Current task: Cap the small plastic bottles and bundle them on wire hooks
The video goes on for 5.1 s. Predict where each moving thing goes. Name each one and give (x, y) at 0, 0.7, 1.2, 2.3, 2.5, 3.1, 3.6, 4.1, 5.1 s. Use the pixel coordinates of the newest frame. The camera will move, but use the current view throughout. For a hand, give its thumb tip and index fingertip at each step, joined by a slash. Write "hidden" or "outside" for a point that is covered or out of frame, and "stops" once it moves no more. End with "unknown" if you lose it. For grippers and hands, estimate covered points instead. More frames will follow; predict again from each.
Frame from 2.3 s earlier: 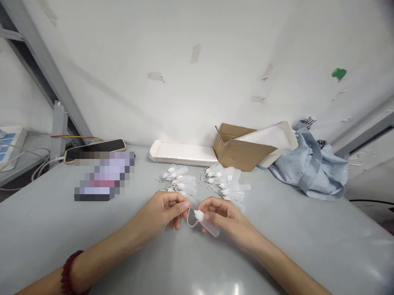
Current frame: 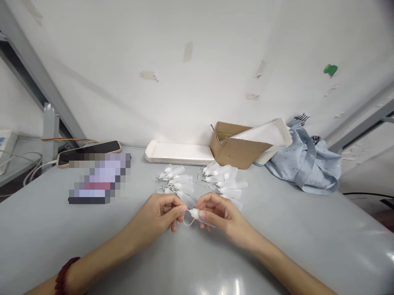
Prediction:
small plastic bottle with tethered cap: (203, 218) (204, 214) (202, 220) (185, 200) stops
small plastic bottle with tethered cap: hidden hidden hidden hidden (230, 192) (232, 195) (229, 195) (212, 210) (210, 212)
small plastic bottle with tethered cap: hidden hidden hidden hidden hidden (233, 206) (231, 209) (215, 211) (199, 216)
left hand: (189, 207)/(183, 222) (183, 193)/(183, 211) (189, 212)/(183, 224) (177, 185)/(169, 199) (171, 178)/(167, 189) (167, 176)/(166, 182) (168, 180)/(170, 182) (187, 195)/(187, 204) (190, 206)/(186, 220)
right hand: (199, 213)/(198, 211) (200, 209)/(201, 208) (196, 217)/(198, 215) (226, 185)/(226, 185) (225, 192)/(225, 189) (230, 195)/(224, 190) (224, 194)/(219, 191) (206, 211)/(200, 206) (203, 214)/(198, 210)

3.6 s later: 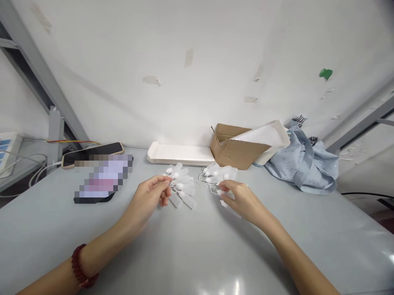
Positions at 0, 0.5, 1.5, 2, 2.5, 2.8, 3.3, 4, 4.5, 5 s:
small plastic bottle with tethered cap: (229, 195) (213, 209) (211, 211) (210, 212) (211, 211) (211, 212) (211, 213) (206, 218) stops
small plastic bottle with tethered cap: (231, 208) (216, 209) (201, 213) stops
left hand: (171, 180)/(172, 182) (189, 194)/(189, 203) (192, 205)/(188, 218) (193, 205)/(189, 219) (193, 206)/(189, 221) (193, 206)/(188, 220) (192, 208)/(188, 222) (191, 216)/(188, 229) (194, 218)/(194, 225) (191, 213)/(190, 225)
right hand: (224, 193)/(219, 191) (207, 210)/(202, 204) (205, 212)/(199, 209) (204, 213)/(198, 210) (205, 212)/(200, 209) (206, 212)/(200, 210) (206, 214)/(199, 212) (203, 222)/(192, 217) stops

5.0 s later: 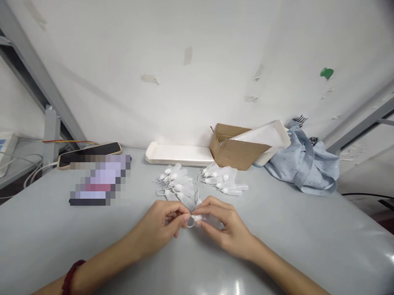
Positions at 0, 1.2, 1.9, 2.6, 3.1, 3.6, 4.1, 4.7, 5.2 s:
small plastic bottle with tethered cap: (205, 219) (177, 204) (180, 207) (180, 207) hidden hidden hidden hidden hidden
small plastic bottle with tethered cap: (198, 211) (198, 216) (210, 207) (209, 208) (211, 210) (210, 215) (214, 215) (211, 213) (211, 213)
left hand: (190, 216)/(189, 228) (174, 188)/(167, 199) (169, 184)/(169, 191) (183, 202)/(184, 206) (186, 209)/(186, 215) (192, 210)/(191, 217) stops
right hand: (202, 223)/(191, 218) (200, 210)/(195, 207) (207, 207)/(203, 208) (207, 204)/(209, 210) (210, 204)/(215, 207) (209, 208)/(213, 212) (210, 205)/(214, 209) (209, 205)/(212, 208) (210, 206)/(211, 208)

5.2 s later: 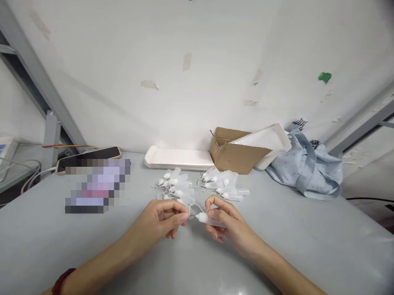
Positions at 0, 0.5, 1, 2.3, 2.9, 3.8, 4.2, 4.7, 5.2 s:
small plastic bottle with tethered cap: (211, 220) (209, 221) (209, 221) (207, 225) (205, 230) (166, 211) (166, 211) hidden hidden
small plastic bottle with tethered cap: hidden hidden hidden hidden hidden hidden hidden (233, 191) (225, 211)
left hand: (190, 214)/(189, 222) (190, 215)/(189, 223) (190, 219)/(190, 226) (191, 219)/(189, 230) (191, 226)/(187, 239) (169, 186)/(168, 183) (172, 193)/(174, 185) (177, 205)/(179, 188) (183, 209)/(186, 199)
right hand: (210, 213)/(210, 215) (207, 212)/(209, 214) (205, 214)/(209, 215) (203, 213)/(205, 218) (199, 217)/(201, 224) (234, 186)/(221, 176) (229, 185)/(222, 171) (228, 182)/(221, 178) (221, 192)/(216, 194)

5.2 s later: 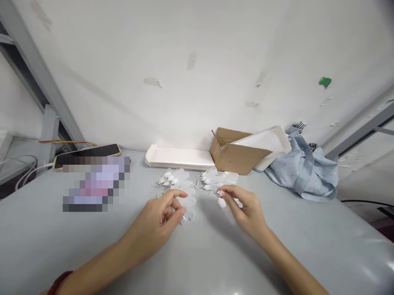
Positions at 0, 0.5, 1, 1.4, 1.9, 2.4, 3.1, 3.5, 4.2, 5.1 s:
small plastic bottle with tethered cap: (227, 211) (216, 242) (214, 244) (215, 241) (220, 236) (216, 219) (213, 225) stops
left hand: (185, 208)/(187, 198) (197, 219)/(197, 230) (196, 220)/(187, 240) (192, 220)/(187, 239) (189, 219)/(189, 236) (190, 219)/(186, 230) (195, 219)/(193, 230) (196, 218)/(193, 231) (196, 218)/(190, 233) (196, 219)/(190, 234)
right hand: (223, 192)/(217, 194) (199, 218)/(196, 228) (196, 224)/(196, 234) (199, 224)/(196, 234) (204, 216)/(207, 237) (209, 203)/(219, 225) (206, 208)/(213, 228) (206, 207)/(215, 228) stops

